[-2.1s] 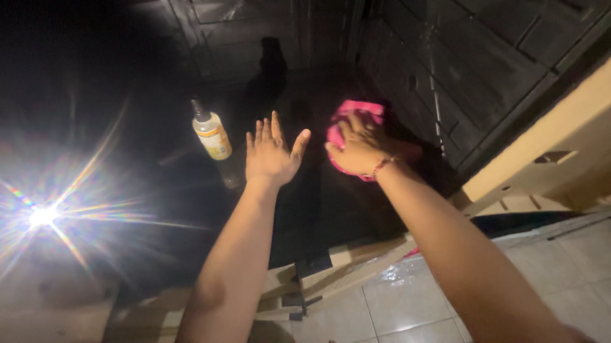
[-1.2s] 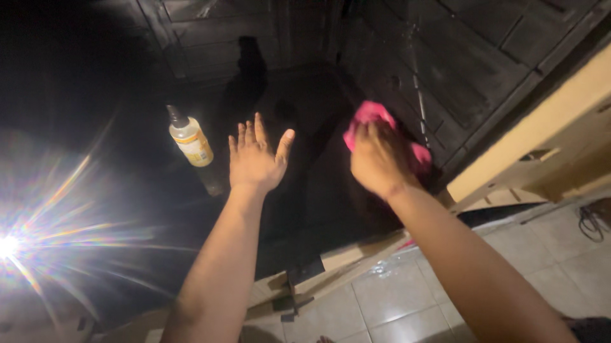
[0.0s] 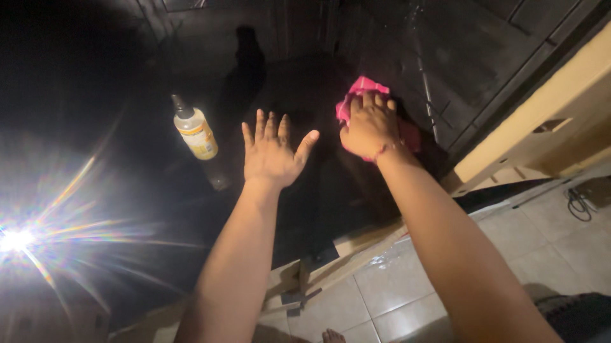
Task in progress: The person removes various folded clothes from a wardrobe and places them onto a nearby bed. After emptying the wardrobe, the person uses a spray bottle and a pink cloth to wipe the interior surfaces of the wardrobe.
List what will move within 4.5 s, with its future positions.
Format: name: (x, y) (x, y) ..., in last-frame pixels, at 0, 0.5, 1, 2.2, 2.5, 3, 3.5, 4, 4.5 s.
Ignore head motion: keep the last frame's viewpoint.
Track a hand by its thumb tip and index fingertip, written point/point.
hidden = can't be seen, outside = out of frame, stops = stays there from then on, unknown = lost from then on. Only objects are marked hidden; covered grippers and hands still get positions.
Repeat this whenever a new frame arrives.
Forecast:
pink cloth: (368, 110) (436, 41) (424, 123) (394, 112) (393, 116) (374, 99) (328, 133) (324, 76) hidden
left hand: (316, 136)/(282, 113) (326, 143)/(295, 119) (326, 143)/(298, 121) (326, 144)/(298, 120) (328, 145)/(298, 121) (327, 146)/(300, 120) (320, 132)/(301, 104) (325, 68)/(313, 63) (320, 82)/(312, 70)
right hand: (345, 127)/(356, 102) (414, 74)/(422, 36) (398, 150)/(407, 118) (352, 128)/(367, 107) (356, 131)/(369, 108) (347, 116)/(349, 91) (329, 116)/(318, 102) (360, 109)/(365, 83) (331, 123)/(339, 105)

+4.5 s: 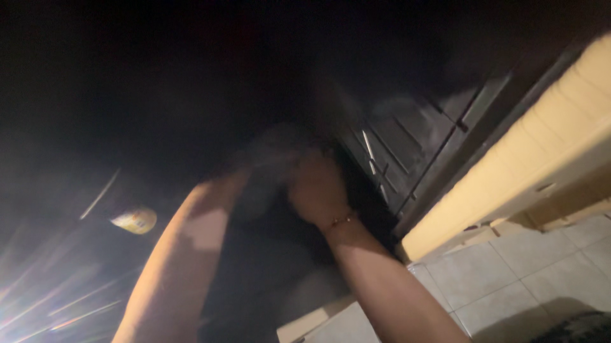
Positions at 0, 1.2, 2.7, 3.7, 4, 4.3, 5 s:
pink cloth: hidden hidden hidden (233, 170) (232, 191) (206, 218) (177, 221)
left hand: (275, 135)/(268, 121) (225, 175)/(217, 157) (232, 182)/(226, 157) (257, 182)/(246, 151) (263, 171)/(237, 148) (149, 212)/(63, 192) (148, 223)/(106, 220)
right hand: (288, 181)/(297, 158) (269, 177)/(271, 158) (274, 176)/(275, 156) (282, 160)/(300, 131) (285, 168)/(299, 140) (273, 177)/(288, 144) (217, 224)/(208, 174)

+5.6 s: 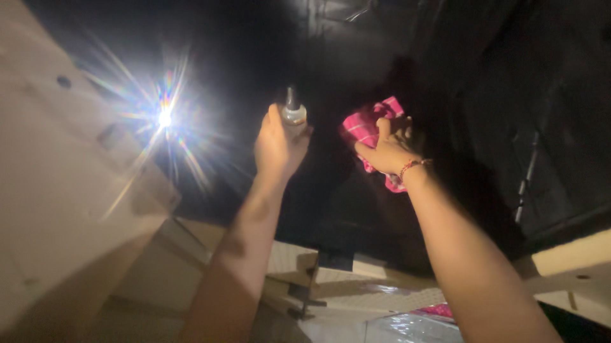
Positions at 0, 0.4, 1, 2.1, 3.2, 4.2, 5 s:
pink cloth: (375, 136) (332, 154) (340, 157) (298, 127) (378, 192) (293, 142) (310, 117)
spray bottle with yellow label: (293, 116) (402, 103) (408, 116) stops
left hand: (311, 128)/(285, 109) (404, 112)/(385, 89) (333, 127)/(319, 115) (301, 152)/(261, 124) (311, 158)/(279, 125) (304, 155)/(262, 130) (305, 162)/(258, 129)
right hand: (358, 149)/(380, 119) (325, 186)/(333, 153) (326, 165)/(326, 136) (298, 146)/(300, 108) (374, 221)/(378, 178) (300, 173)/(288, 130) (296, 123)/(311, 91)

